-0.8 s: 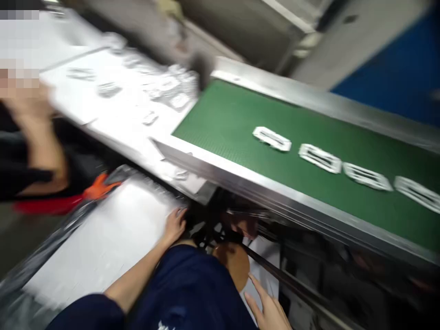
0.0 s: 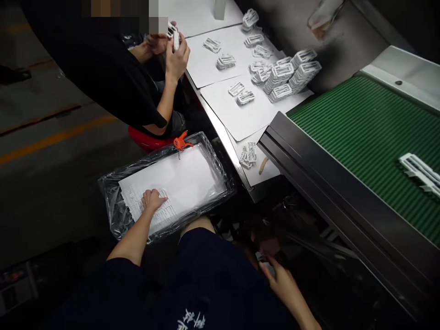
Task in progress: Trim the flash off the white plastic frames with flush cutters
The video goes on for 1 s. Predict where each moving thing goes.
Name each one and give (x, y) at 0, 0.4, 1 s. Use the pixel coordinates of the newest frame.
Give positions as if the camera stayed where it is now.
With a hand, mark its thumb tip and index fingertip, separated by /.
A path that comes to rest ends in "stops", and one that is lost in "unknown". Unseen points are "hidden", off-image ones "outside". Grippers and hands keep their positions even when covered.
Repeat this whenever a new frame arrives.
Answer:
white plastic frame: (161, 195) (166, 197) (168, 209)
left hand: (167, 197)/(159, 193) (165, 189)/(161, 189) (172, 209)/(168, 206)

